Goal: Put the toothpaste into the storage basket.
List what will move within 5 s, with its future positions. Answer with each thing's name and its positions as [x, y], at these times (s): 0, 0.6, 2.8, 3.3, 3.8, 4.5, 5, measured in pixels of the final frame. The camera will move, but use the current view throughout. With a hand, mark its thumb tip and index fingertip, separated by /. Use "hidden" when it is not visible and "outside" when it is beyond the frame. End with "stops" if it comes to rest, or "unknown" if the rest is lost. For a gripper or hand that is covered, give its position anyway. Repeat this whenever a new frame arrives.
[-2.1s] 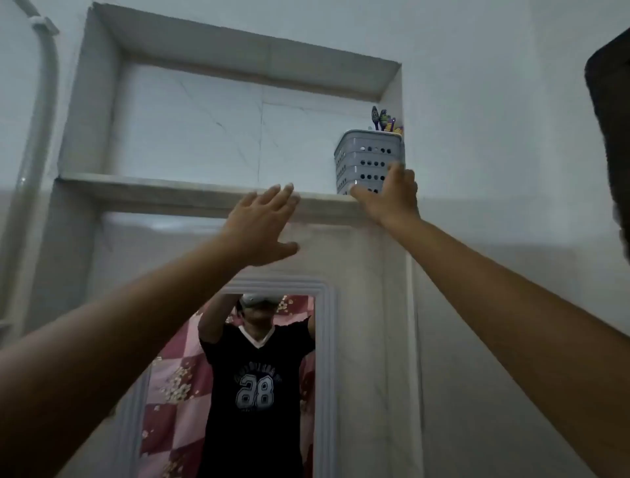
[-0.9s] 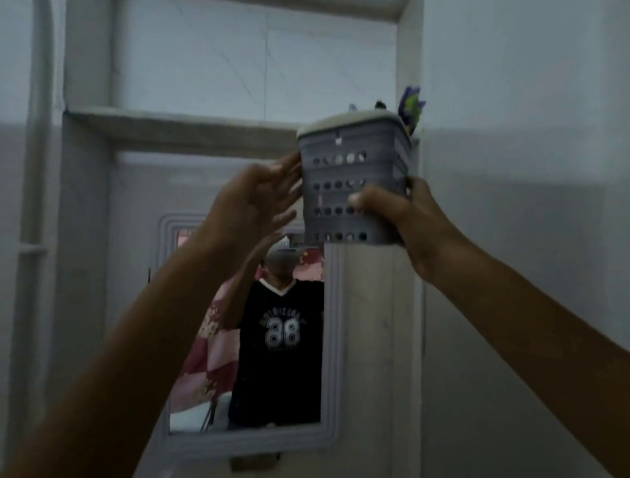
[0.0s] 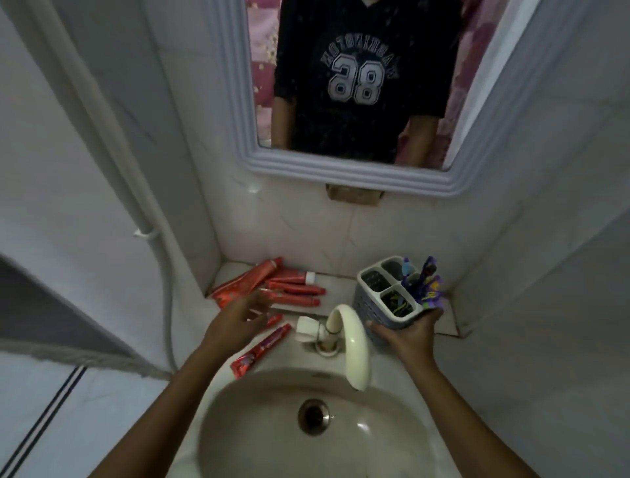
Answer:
gray perforated storage basket: [392, 304] [387, 293] stops
large red toothpaste tube: [247, 281] [253, 274] [390, 247] stops
red toothpaste tube with white cap: [290, 278] [290, 278] [344, 250] [352, 255] [375, 262] [368, 274] [368, 276]
small red toothpaste tube: [294, 289] [294, 289] [294, 289] [294, 289] [294, 289] [302, 291] [373, 251]
left hand: [269, 317]/[272, 306] [264, 281]/[256, 269] [360, 264]/[376, 254] [348, 274]/[386, 265] [359, 244]/[382, 248] [306, 297]/[296, 287] [369, 249]/[376, 238]
right hand: [371, 326]/[413, 303] [366, 322]/[393, 296] [367, 320]/[402, 296] [367, 321]/[399, 291] [368, 322]/[404, 296] stops

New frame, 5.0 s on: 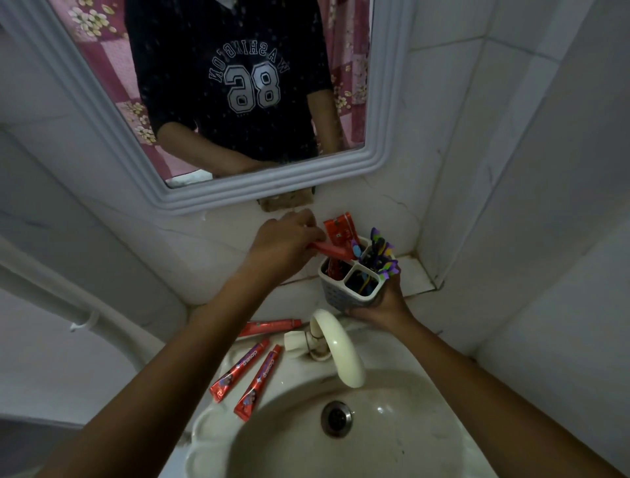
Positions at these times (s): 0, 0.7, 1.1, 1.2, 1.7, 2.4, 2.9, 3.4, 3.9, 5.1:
small red toothpaste tube: [269, 326] [276, 324] [288, 269] [308, 255] [338, 261] [333, 267] [332, 267] [331, 267] [330, 268] hidden
small red toothpaste tube: [239, 369] [239, 369] [239, 369] [239, 369] [239, 369] [247, 360] [316, 277] [340, 269] hidden hidden
small red toothpaste tube: [259, 381] [259, 381] [259, 381] [259, 381] [259, 381] [259, 381] [259, 381] [259, 381] [263, 373] [332, 269]
left hand: [320, 247]/[324, 233] [283, 325]/[280, 314] [288, 277]/[289, 267] [300, 264]/[308, 246] [334, 247]/[342, 229] [253, 359]/[245, 351] [316, 281]/[322, 258] [325, 264]/[337, 244] [263, 380]/[255, 367] [317, 253]/[317, 247]

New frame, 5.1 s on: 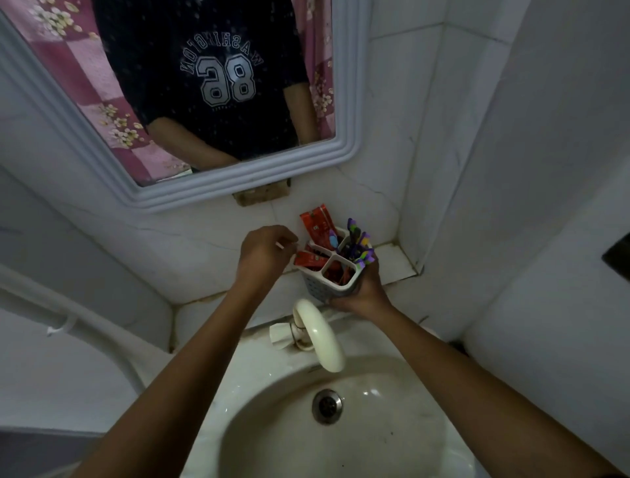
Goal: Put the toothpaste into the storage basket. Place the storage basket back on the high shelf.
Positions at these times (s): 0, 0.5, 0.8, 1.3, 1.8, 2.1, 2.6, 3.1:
gray perforated storage basket: [332, 270] [331, 270] [336, 272] [391, 221] hidden hidden hidden hidden
large red toothpaste tube: [319, 227] [321, 228] [324, 230] [376, 127] hidden hidden hidden hidden
small red toothpaste tube: [311, 259] [313, 258] [317, 261] [366, 179] hidden hidden hidden hidden
left hand: [297, 244]/[296, 239] [308, 242]/[309, 241] [316, 239]/[302, 233] [339, 155]/[353, 178] unknown
right hand: [328, 302]/[352, 259] [326, 302]/[346, 260] [330, 304]/[353, 269] [374, 247]/[430, 178] unknown

